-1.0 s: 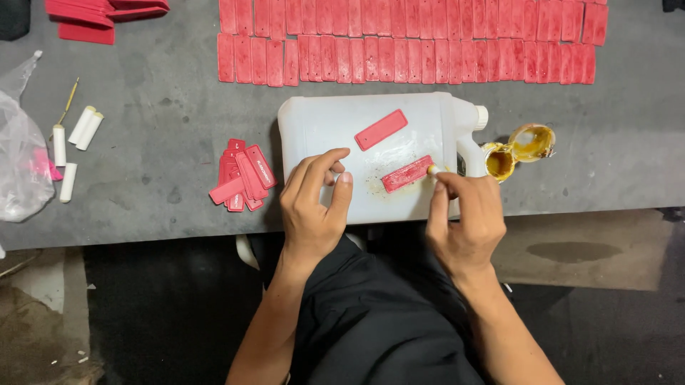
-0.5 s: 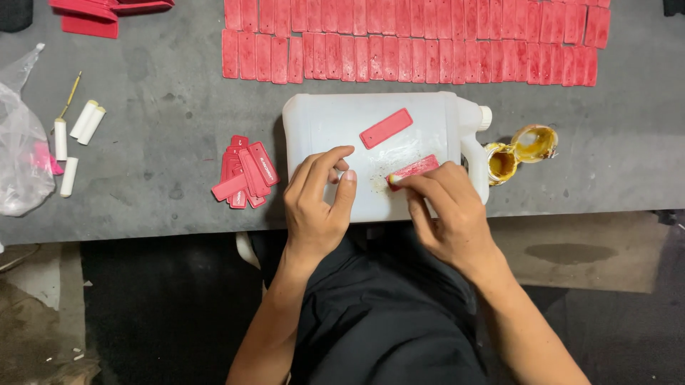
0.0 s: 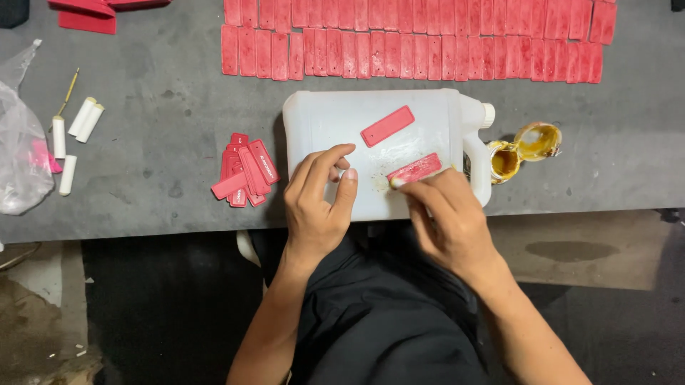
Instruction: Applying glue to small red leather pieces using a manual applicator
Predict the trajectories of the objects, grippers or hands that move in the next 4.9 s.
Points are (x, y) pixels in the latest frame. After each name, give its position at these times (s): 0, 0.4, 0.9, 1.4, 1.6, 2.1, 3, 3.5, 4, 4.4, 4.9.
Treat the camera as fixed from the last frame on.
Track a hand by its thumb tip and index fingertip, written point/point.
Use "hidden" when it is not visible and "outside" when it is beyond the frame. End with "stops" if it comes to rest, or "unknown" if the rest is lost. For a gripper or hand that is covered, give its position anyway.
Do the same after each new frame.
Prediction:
glue-coated red leather strip: (414, 170) (414, 170) (414, 170) (419, 172) (421, 175) (421, 172) (436, 174) (434, 181) (587, 165) (665, 83) (596, 74)
white glue applicator stick: (401, 183) (421, 184) (483, 168) (517, 195) (530, 201) (556, 209) (573, 207) (571, 208) (593, 208) (666, 160) (618, 101)
left hand: (348, 168)/(351, 147) (351, 169)/(354, 148) (378, 182)/(375, 156) (404, 196)/(401, 184) (406, 198)/(402, 184) (405, 195)/(410, 175) (422, 193)/(428, 168) (419, 197)/(431, 175) (583, 166)/(601, 150) (658, 63)/outside (603, 50)/(630, 55)
right hand: (417, 191)/(405, 188) (434, 188)/(426, 185) (496, 171)/(489, 169) (527, 200)/(522, 196) (541, 203)/(535, 200) (566, 215)/(559, 211) (574, 212)/(578, 209) (571, 212)/(578, 210) (593, 205)/(623, 204) (659, 161)/(676, 161) (617, 98)/(617, 97)

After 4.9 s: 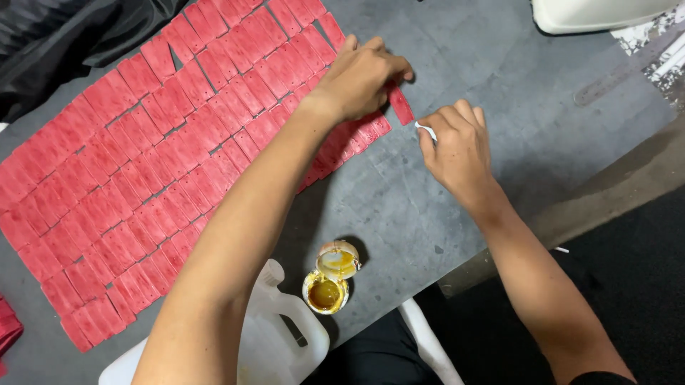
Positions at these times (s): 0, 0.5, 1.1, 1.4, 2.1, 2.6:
left hand: (380, 89)/(407, 76) (381, 84)/(397, 76) (240, 165)/(243, 141) (173, 282)/(169, 260) outside/(121, 384) outside

